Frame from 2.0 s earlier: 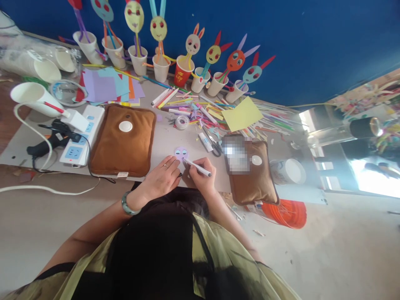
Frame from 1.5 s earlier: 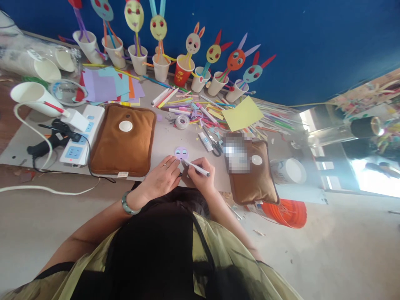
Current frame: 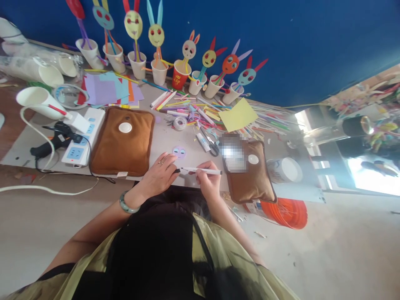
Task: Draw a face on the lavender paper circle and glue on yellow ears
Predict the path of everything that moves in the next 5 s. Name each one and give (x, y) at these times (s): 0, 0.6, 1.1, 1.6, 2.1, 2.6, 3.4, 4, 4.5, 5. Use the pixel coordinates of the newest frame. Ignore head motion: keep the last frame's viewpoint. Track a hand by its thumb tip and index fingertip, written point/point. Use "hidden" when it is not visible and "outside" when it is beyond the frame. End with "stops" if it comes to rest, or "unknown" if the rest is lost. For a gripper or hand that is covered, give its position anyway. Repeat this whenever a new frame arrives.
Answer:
white marker with black cap: (201, 170) (204, 170) (200, 165) (203, 170) (195, 170) (193, 177) (212, 144) stops
white marker with pink cap: (206, 118) (206, 118) (206, 118) (206, 118) (206, 118) (206, 118) (208, 118) (188, 162) (196, 189) (272, 189)
left hand: (176, 173)/(177, 171) (177, 175)/(178, 171) (179, 175)/(178, 172) (178, 173)/(177, 170) (176, 174)/(179, 172) (176, 178)/(180, 175) (175, 170)/(176, 167) (174, 173)/(171, 157) (183, 190)/(182, 190) (170, 185)/(167, 190)
right hand: (197, 169)/(199, 172) (200, 166)/(202, 171) (195, 163)/(197, 165) (201, 169)/(204, 173) (190, 167)/(193, 172) (189, 174)/(190, 179) (211, 123)/(213, 120) (200, 160)/(200, 162) (185, 187)/(187, 189) (243, 173)/(238, 178)

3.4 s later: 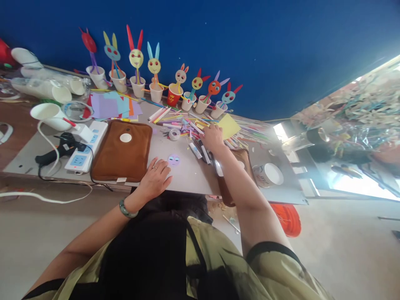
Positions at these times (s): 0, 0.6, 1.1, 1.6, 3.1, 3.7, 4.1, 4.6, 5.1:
white marker with pink cap: (199, 129) (181, 164) (189, 188) (243, 178) (184, 164) stops
left hand: (171, 176)/(171, 173) (170, 177)/(167, 162) (178, 194)/(177, 195) (166, 188)/(164, 194) (173, 184)/(174, 175) (173, 184)/(173, 178) stops
right hand: (202, 134)/(203, 132) (193, 164)/(192, 166) (180, 187)/(182, 191) (228, 173)/(225, 178) (180, 166)/(181, 167) stops

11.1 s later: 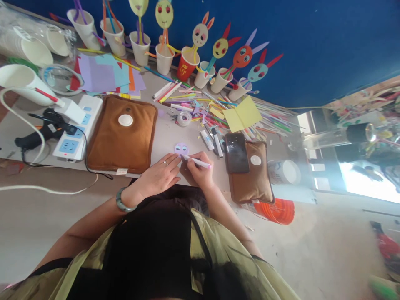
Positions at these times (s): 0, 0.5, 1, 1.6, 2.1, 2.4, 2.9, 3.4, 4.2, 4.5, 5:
white marker with pink cap: (198, 161) (197, 162) (201, 162) (209, 161) (206, 167) (206, 166) (206, 167) (196, 157) stops
left hand: (179, 177)/(180, 169) (179, 177)/(180, 168) (179, 176)/(179, 170) (178, 177)/(176, 173) (173, 169)/(167, 172) (170, 165)/(176, 163) (170, 163)/(174, 163) (173, 165)/(174, 164) stops
right hand: (189, 158)/(189, 160) (190, 159)/(189, 160) (193, 158)/(193, 160) (202, 157)/(202, 157) (198, 164)/(199, 164) (198, 164)/(199, 163) (199, 164)/(200, 164) (190, 155)/(192, 157) stops

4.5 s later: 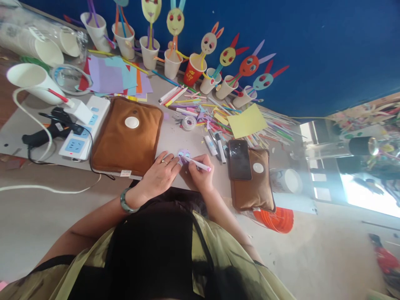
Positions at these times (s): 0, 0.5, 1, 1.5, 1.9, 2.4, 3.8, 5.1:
white marker with pink cap: (197, 163) (198, 164) (206, 166) (204, 166) (203, 166) (203, 166) (203, 166) (196, 165)
right hand: (191, 161)/(193, 163) (192, 161)/(193, 163) (203, 164)/(203, 167) (199, 163)/(200, 166) (198, 163)/(200, 166) (198, 164)/(200, 166) (198, 163)/(200, 166) (190, 162)/(192, 164)

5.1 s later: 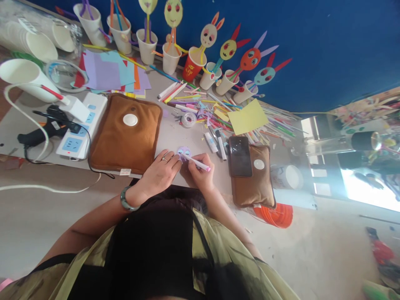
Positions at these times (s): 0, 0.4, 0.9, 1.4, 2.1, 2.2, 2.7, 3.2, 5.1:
white marker with pink cap: (197, 163) (197, 163) (208, 163) (204, 163) (210, 166) (212, 168) (204, 180) (199, 189) (229, 121)
left hand: (176, 168)/(182, 163) (176, 168)/(182, 164) (176, 167)/(180, 165) (176, 167)/(181, 164) (175, 166)/(180, 164) (175, 165)/(180, 162) (178, 172)/(184, 151) (182, 186)/(189, 163) unknown
right hand: (191, 160)/(192, 162) (191, 160)/(193, 162) (203, 160)/(205, 162) (199, 160)/(201, 163) (204, 161)/(207, 164) (205, 163)/(207, 167) (198, 175)/(202, 178) (194, 190)/(195, 189) (213, 176)/(209, 173)

